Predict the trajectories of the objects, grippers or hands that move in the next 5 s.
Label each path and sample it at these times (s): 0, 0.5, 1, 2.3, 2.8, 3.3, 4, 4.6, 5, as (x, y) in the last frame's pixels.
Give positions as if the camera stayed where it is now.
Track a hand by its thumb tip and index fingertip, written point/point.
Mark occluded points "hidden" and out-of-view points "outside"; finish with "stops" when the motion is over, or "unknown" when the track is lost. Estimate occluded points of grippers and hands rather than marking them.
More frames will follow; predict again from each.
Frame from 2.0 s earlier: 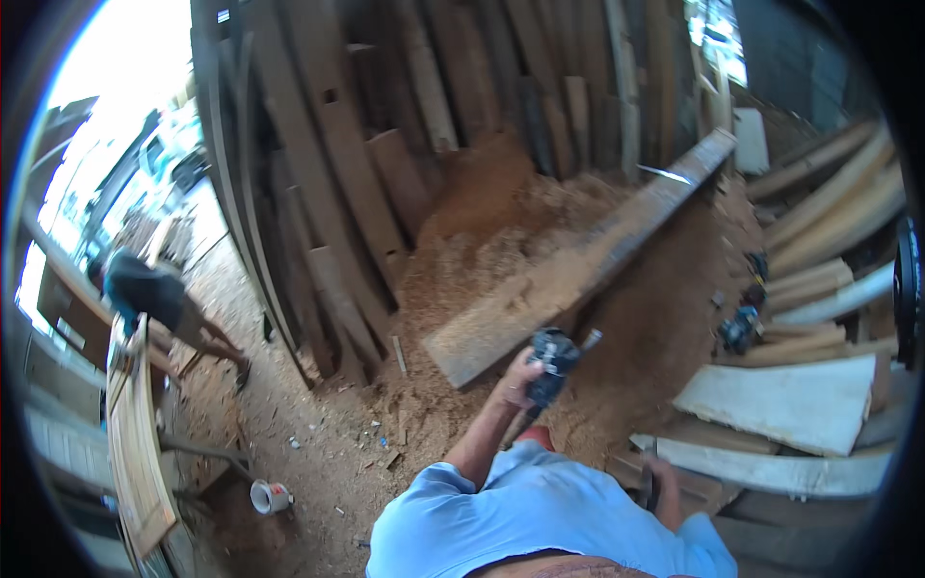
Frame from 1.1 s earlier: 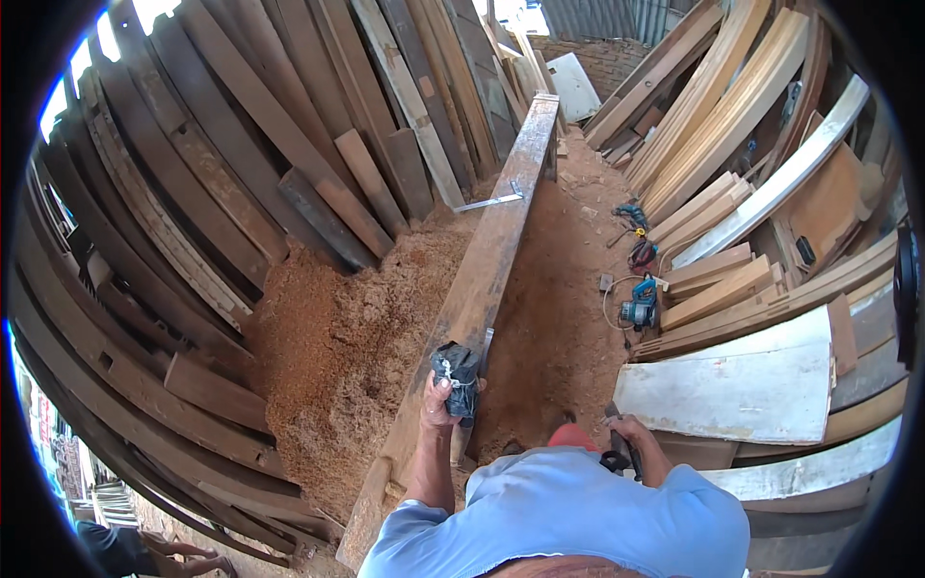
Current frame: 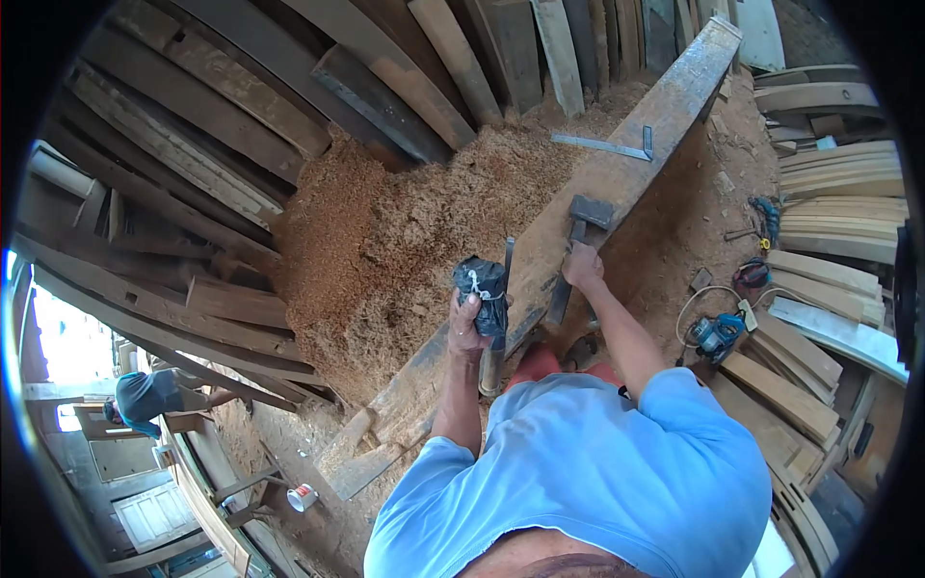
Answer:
black plastic-wrapped bundle tied with string: (481, 293) (470, 238) (472, 246) (657, 155) (686, 78) (685, 74) (692, 58) (660, 59) (665, 64)
square-headed metal hammer: (578, 243) (585, 226) stops
wide chisel with dark handle: hidden (507, 283) (594, 274) (725, 268) (783, 202) (750, 100) (727, 62) (720, 52) (697, 59)
narrow chisel with wooden handle: (497, 318) (499, 274) (580, 247) (719, 232) (786, 129) (751, 135) stops
left hand: (473, 298)/(485, 271) (450, 234)/(472, 224) (460, 243)/(471, 226) (656, 147)/(653, 143) (697, 84)/(679, 68) (698, 81)/(679, 66) (694, 52)/(679, 47) (674, 58)/(643, 47) (678, 74)/(645, 48)
right hand: (571, 254)/(572, 244) (502, 305)/(500, 299) (572, 256)/(578, 265) (718, 229)/(716, 240) (786, 171)/(783, 176) (738, 87)/(735, 94) (717, 44)/(713, 47) (707, 37)/(698, 40) (686, 53)/(688, 58)

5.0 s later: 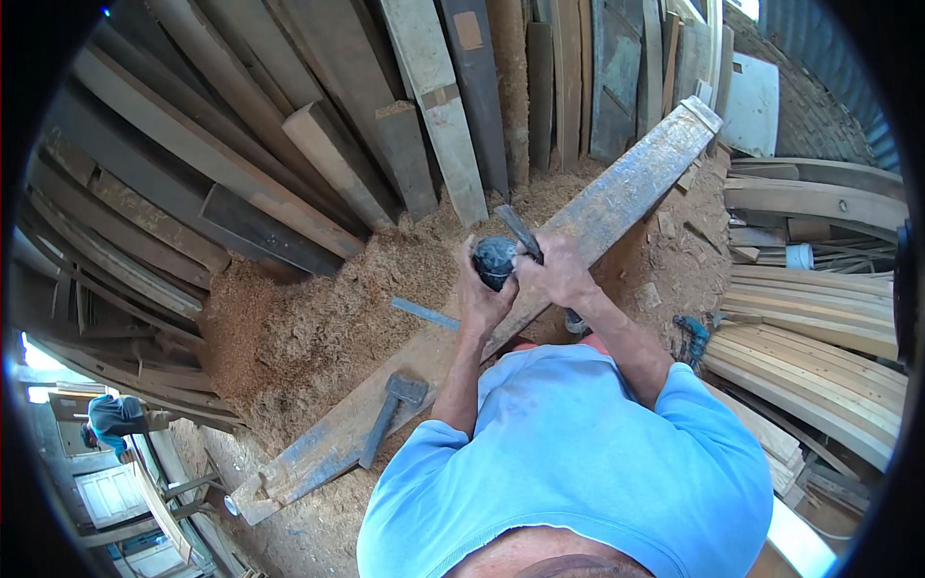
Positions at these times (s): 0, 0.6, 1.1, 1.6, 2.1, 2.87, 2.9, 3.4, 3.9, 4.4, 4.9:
black plastic-wrapped bundle tied with string: (494, 262) (515, 262) (531, 270) (530, 270) (530, 269) (525, 270) (525, 270) (513, 286) (510, 291) stops
wide chisel with dark handle: (539, 262) (571, 303) (566, 319) (573, 318) (552, 318) (549, 288) (549, 288) (538, 277) (531, 278) (529, 282) (534, 287)
left hand: (511, 274)/(471, 238) (521, 278)/(499, 244) (530, 288)/(518, 255) (531, 288)/(519, 254) (529, 285)/(517, 253) (530, 284)/(513, 255) (530, 284)/(512, 255) (524, 296)/(496, 277) (524, 300)/(488, 293) (525, 314)/(484, 286) (550, 308)/(555, 286)
right hand: (518, 259)/(528, 255) (551, 285)/(557, 292) (553, 300)/(559, 303) (575, 331)/(574, 309) (554, 321)/(544, 313) (558, 288)/(561, 290) (559, 286)/(562, 289) (544, 276)/(546, 274) (535, 271)/(537, 270) (535, 275)/(536, 272) (527, 277)/(533, 243)

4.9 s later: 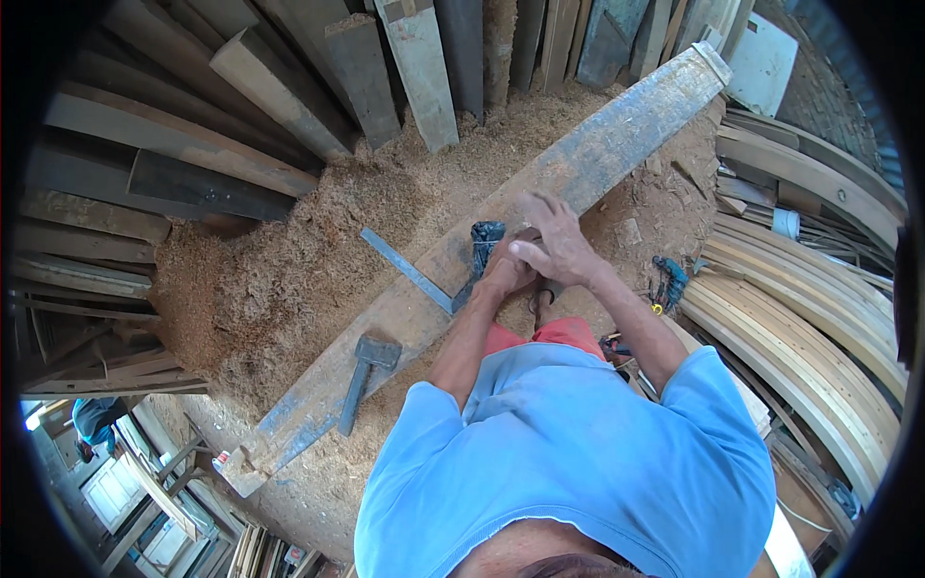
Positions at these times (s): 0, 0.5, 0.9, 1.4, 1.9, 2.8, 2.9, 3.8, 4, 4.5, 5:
square-headed metal hammer: (366, 373) (366, 373) (366, 373) (366, 373) (366, 373) (400, 355) (399, 352) (573, 337) (662, 308) (602, 255) (579, 213)
wide chisel with dark handle: (523, 243) (519, 244) (516, 244) (533, 236) (545, 237) (551, 235) (550, 233) (525, 226) (524, 224) (529, 225) (478, 235)
left hand: (537, 262)/(545, 237) (528, 259)/(527, 239) (501, 239)/(490, 203) (536, 246)/(540, 234) (545, 246)/(548, 228) (541, 247)/(551, 228) (541, 247)/(551, 229) (541, 240)/(539, 222) (541, 241)/(539, 222) (540, 237)/(539, 223) (506, 246)/(506, 224)
right hand: (520, 239)/(528, 196) (490, 246)/(495, 207) (519, 223)/(524, 189) (740, 147)/(741, 90) (459, 364)/(451, 356) (403, 395)/(396, 376) (402, 392)/(392, 373) (555, 337)/(563, 324) (627, 319)/(654, 305) (591, 278)/(603, 258) (563, 204)/(571, 213)

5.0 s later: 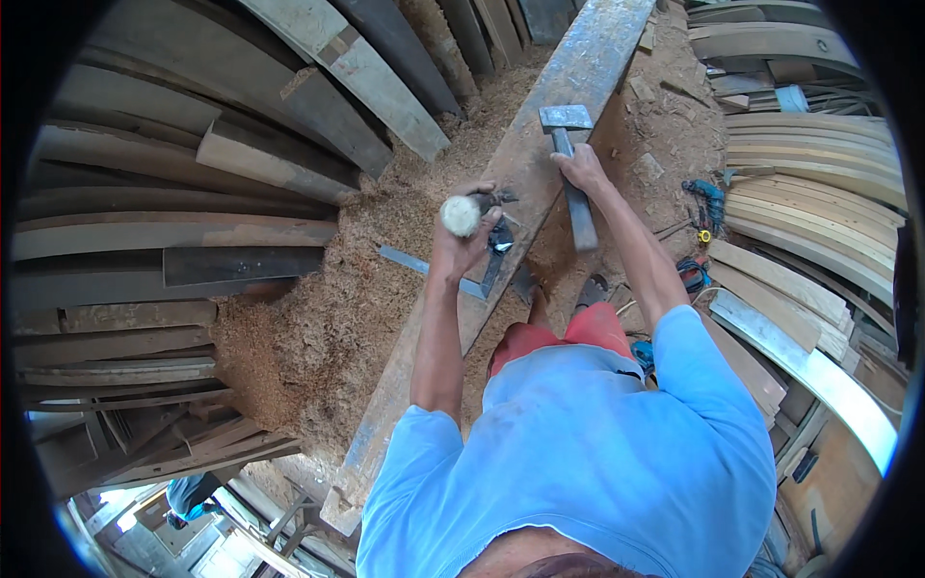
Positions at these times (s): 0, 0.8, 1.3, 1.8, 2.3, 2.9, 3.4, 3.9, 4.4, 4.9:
black plastic-wrapped bundle tied with string: (499, 234) (489, 225) (491, 226) (486, 182) (471, 187) (454, 183) (464, 180) (454, 166) (453, 164) (462, 166)
square-headed metal hammer: (569, 159) (535, 218) stops
wide chisel with dark handle: (468, 212) (590, 193) (573, 105) (576, 96) stops
left hand: (498, 213)/(489, 191) (496, 233)/(463, 224) (504, 216)/(494, 209) (490, 177)/(487, 156) (488, 191)/(465, 155) (474, 170)/(441, 155) (458, 172)/(460, 144) (458, 162)/(443, 136) (459, 156)/(445, 133) (449, 162)/(452, 135)
right hand: (555, 157)/(568, 163) (578, 189)/(578, 177) (571, 127)/(575, 102) (549, 131)/(538, 111) (518, 183)/(509, 168) (501, 193)/(492, 183) (508, 160)/(511, 154) (517, 162)/(499, 149) (504, 167)/(495, 153) (516, 162)/(507, 152)

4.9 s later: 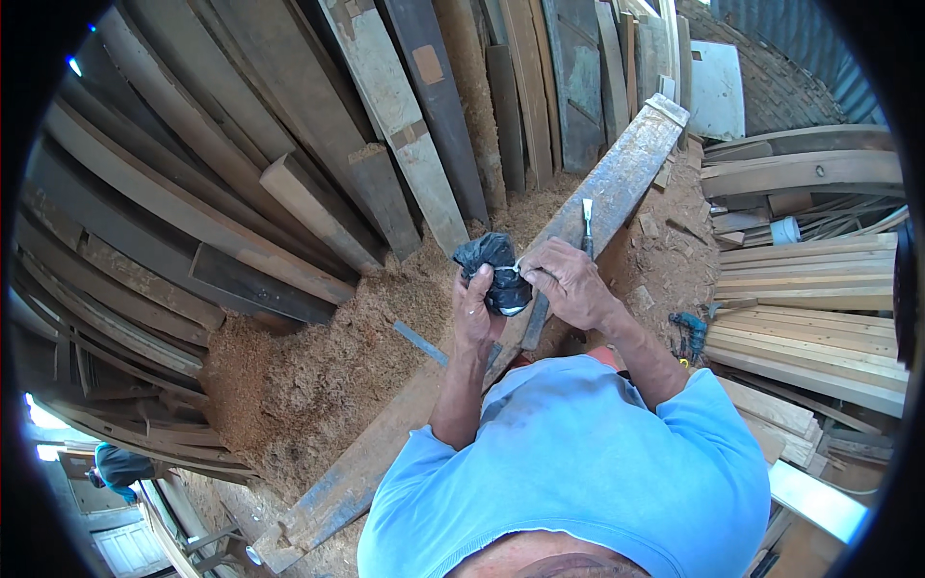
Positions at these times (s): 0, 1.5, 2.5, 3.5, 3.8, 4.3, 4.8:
left hand: (486, 266)/(491, 246) (509, 279)/(494, 255) (494, 280)/(493, 250) (500, 271)/(481, 253) (505, 279)/(490, 254) stops

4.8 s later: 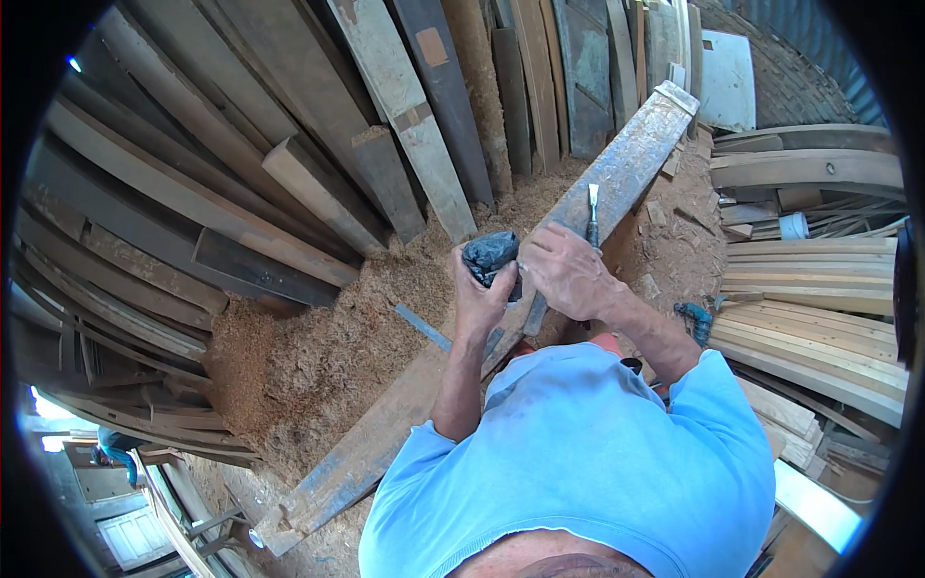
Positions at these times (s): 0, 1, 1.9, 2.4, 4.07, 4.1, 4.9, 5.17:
black plastic-wrapped bundle tied with string: (493, 263) (500, 272) (505, 261) (501, 263) (560, 423) (556, 432) (510, 472) (505, 456)
left hand: (512, 263)/(490, 247) (520, 271)/(496, 240) (525, 271)/(493, 238) (506, 275)/(483, 236) (546, 444)/(579, 417) (541, 458)/(577, 433) (490, 488)/(527, 474) (487, 471)/(520, 454)
right hand: (533, 272)/(528, 260) (528, 259)/(524, 261) (531, 285)/(538, 272) (534, 252)/(533, 258) (568, 437)/(565, 432) (566, 446)/(562, 439) (515, 476)/(503, 476) (510, 459)/(503, 456)

